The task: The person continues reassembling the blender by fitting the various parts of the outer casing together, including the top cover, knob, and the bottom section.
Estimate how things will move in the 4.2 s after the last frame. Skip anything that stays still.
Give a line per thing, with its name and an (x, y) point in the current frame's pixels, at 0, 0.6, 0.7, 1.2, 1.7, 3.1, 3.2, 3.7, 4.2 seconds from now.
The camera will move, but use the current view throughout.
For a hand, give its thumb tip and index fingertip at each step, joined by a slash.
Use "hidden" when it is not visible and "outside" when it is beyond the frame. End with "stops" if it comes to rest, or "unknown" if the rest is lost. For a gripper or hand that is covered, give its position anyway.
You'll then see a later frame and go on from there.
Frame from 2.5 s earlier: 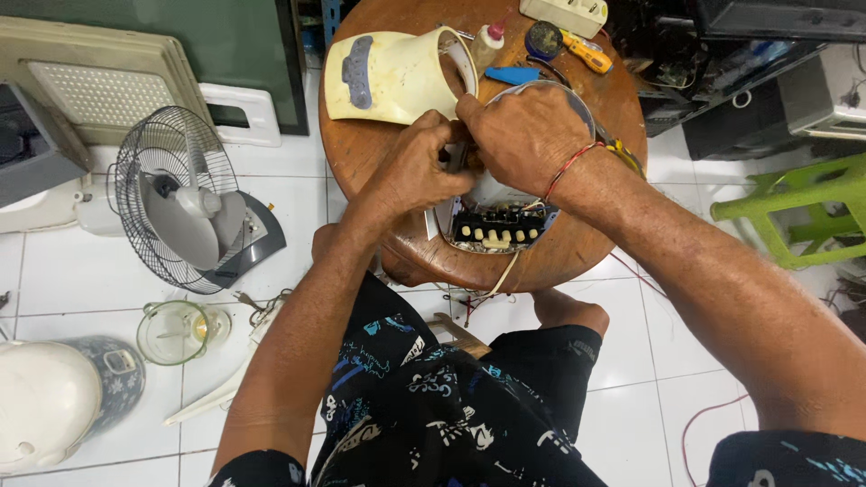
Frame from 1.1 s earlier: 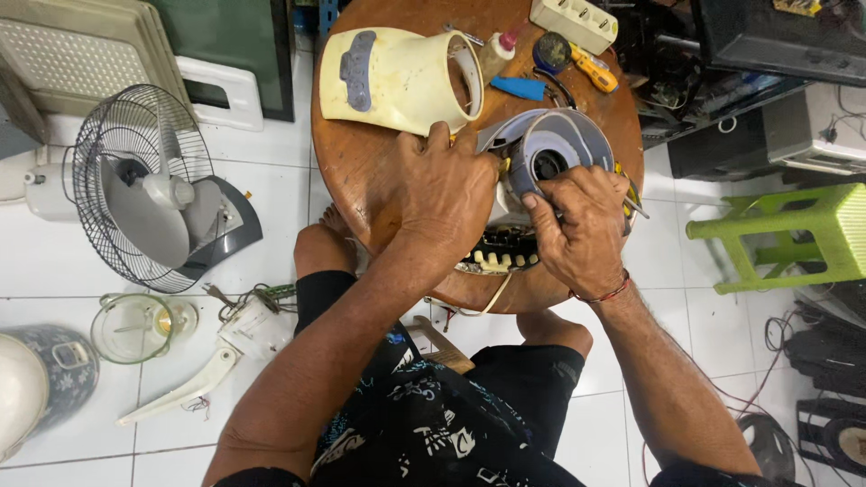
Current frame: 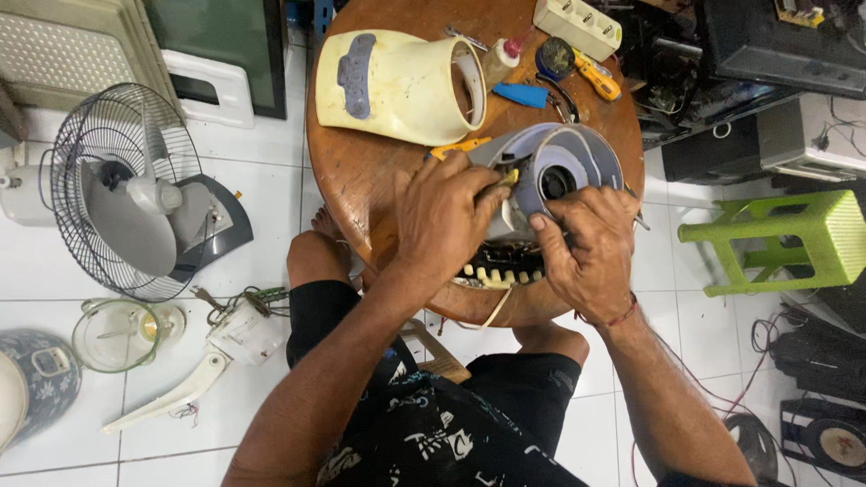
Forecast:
left hand: (511, 195)/(499, 179) (507, 192)/(506, 172) (507, 194)/(505, 173) (507, 198)/(507, 181) (501, 198)/(499, 188) (496, 215)/(492, 201) (499, 206)/(493, 197) (497, 206)/(495, 195) (488, 206)/(507, 189)
right hand: (537, 217)/(543, 220) (541, 221)/(543, 219) (541, 221)/(543, 220) (540, 222)/(542, 222) (530, 230)/(545, 221) (528, 235)/(530, 216) (529, 239)/(530, 221) (533, 238)/(537, 221) (535, 224)/(535, 200)

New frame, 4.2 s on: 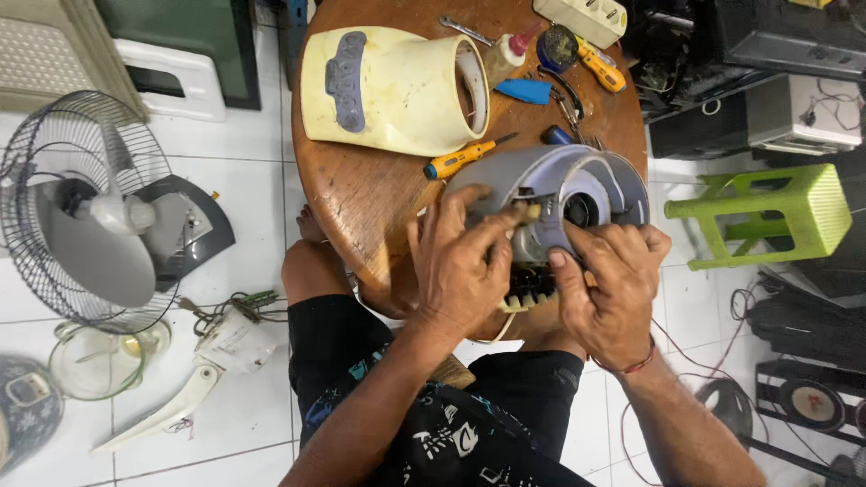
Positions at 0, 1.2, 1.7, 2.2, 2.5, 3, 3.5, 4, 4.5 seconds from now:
grey-lavender blender motor base with push buttons: (544, 212) (539, 206) (538, 206) (537, 202) (541, 212) (553, 214) (580, 229) (550, 228) (545, 221)
left hand: (503, 234)/(524, 217) (501, 239)/(527, 213) (508, 242)/(530, 212) (502, 236)/(530, 215) (512, 257)/(523, 218) (505, 258)/(528, 223) (533, 215)/(528, 161) (507, 215)/(500, 163) (492, 213)/(492, 164)
right hand: (557, 256)/(555, 229) (555, 262)/(558, 240) (561, 261)/(561, 244) (552, 267)/(558, 246) (550, 266)/(566, 236) (543, 266)/(551, 241) (548, 273)/(572, 237) (606, 248)/(600, 209) (608, 254)/(592, 211)

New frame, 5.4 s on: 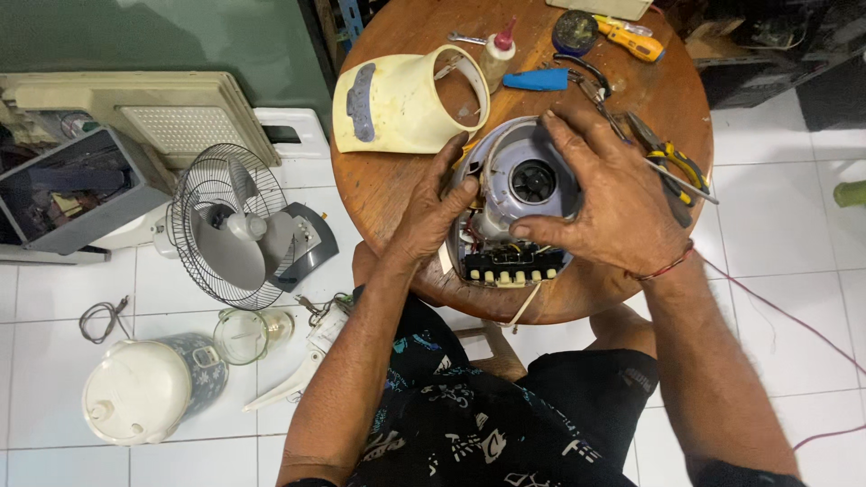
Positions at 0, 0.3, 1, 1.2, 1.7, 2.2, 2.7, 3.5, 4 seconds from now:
grey-lavender blender motor base with push buttons: (517, 200) (519, 193) (524, 189) (524, 184) (516, 184) (529, 184) (540, 200) (526, 194) (521, 198)
left hand: (474, 187)/(462, 141) (476, 189)/(468, 141) (487, 198)/(474, 183) (486, 194)/(467, 181) (468, 202)/(472, 188) (494, 184)/(489, 206) (497, 178)/(482, 173) (475, 195)/(469, 152) (475, 199)/(472, 155)
right hand: (513, 239)/(548, 117) (495, 239)/(537, 123) (500, 228)/(562, 118) (504, 229)/(568, 116) (504, 225)/(551, 118) (493, 234)/(541, 122) (593, 208)/(621, 96) (587, 238)/(589, 193) (575, 234)/(581, 189)

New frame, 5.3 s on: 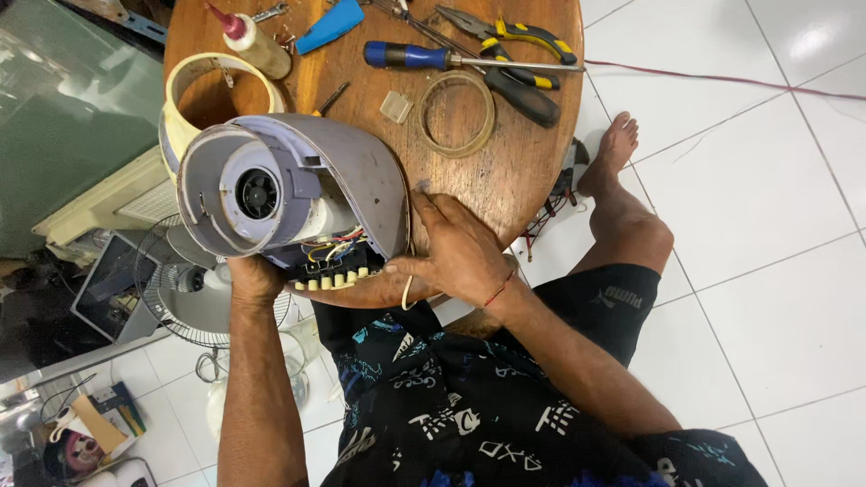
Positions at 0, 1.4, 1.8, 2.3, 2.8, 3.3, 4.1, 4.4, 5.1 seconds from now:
grey-lavender blender motor base with push buttons: (298, 200) (298, 201) (301, 202) (304, 201) (296, 195) (287, 199) (276, 210) (276, 218) (235, 212)
left hand: (273, 232)/(276, 162) (293, 256)/(232, 198) (281, 242)/(229, 200) (258, 243)/(240, 197) (351, 285)/(332, 260) (339, 290)/(319, 263) (275, 298)/(287, 286) (290, 293)/(290, 287) (239, 308)/(224, 271)
right hand: (388, 272)/(415, 196) (369, 251)/(400, 187) (390, 252)/(394, 183) (395, 259)/(405, 191) (380, 254)/(387, 199) (428, 259)/(425, 232) (281, 209)/(279, 125) (276, 222)/(292, 140) (244, 193)/(306, 111)

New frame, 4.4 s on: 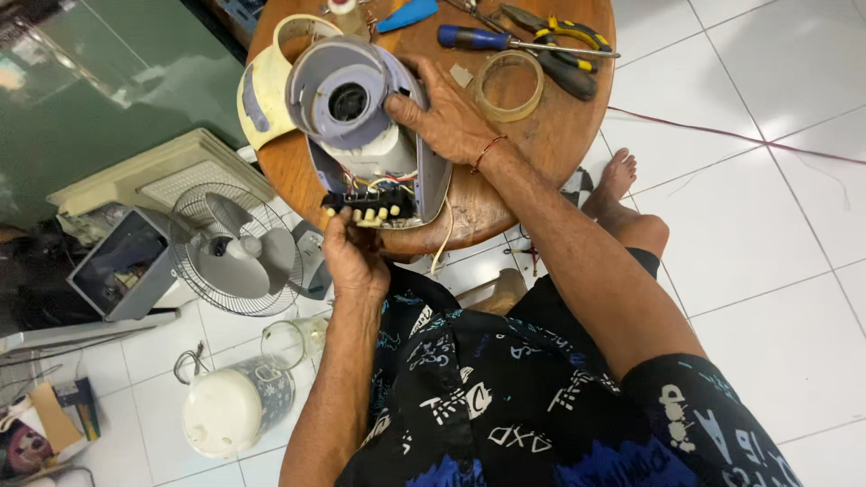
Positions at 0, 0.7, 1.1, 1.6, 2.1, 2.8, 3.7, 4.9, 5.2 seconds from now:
grey-lavender blender motor base with push buttons: (365, 133) (339, 114) (334, 118) (331, 113) (334, 113) (338, 117) (339, 119) (374, 117) (375, 119)
left hand: (351, 219)/(351, 215) (323, 203)/(301, 185) (315, 198)/(298, 178) (296, 192)/(292, 181) (304, 196)/(295, 178) (310, 195)/(321, 164) (337, 200)/(346, 175) (353, 154)/(363, 151) (327, 153)/(339, 159)
right hand: (392, 105)/(396, 65) (376, 71)/(412, 43) (379, 206)/(359, 182) (343, 197)/(342, 195) (345, 195)/(350, 203) (354, 186)/(342, 202) (361, 167)/(421, 120) (403, 152)/(403, 114) (418, 153)/(418, 111)

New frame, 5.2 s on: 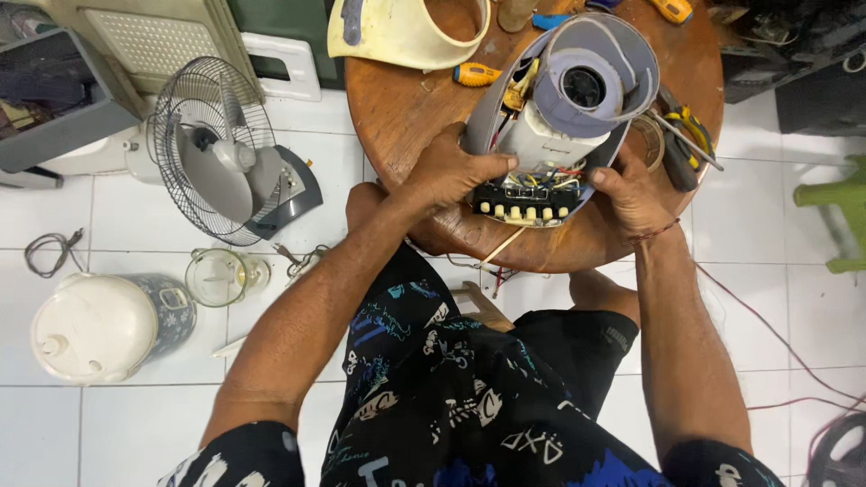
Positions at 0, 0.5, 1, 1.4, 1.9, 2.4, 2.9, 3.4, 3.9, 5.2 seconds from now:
grey-lavender blender motor base with push buttons: (558, 122) (559, 138) (558, 145) (549, 169) (554, 150) (560, 135) stops
cream blender outer cover with grey button plate: (401, 27) (401, 27) (401, 27) (401, 27) (401, 27) (437, 6) (353, 51) (415, 131) (406, 147) (373, 203)
left hand: (513, 135)/(471, 133) (526, 194)/(475, 143) (513, 100)/(515, 69) (512, 112)/(509, 82) (504, 114)/(505, 78) (424, 35)/(426, 28) (412, 90)/(388, 92) (450, 174)/(433, 160) (440, 190)/(420, 189) (472, 192)/(485, 194)
right hand: (574, 174)/(576, 131) (574, 185)/(584, 135) (590, 153)/(593, 124) (593, 149)/(590, 127) (619, 144)/(602, 114) (625, 264)/(644, 234) (526, 229)/(534, 204) (533, 222)/(541, 200) (542, 218)/(538, 202) (542, 220)/(541, 203)

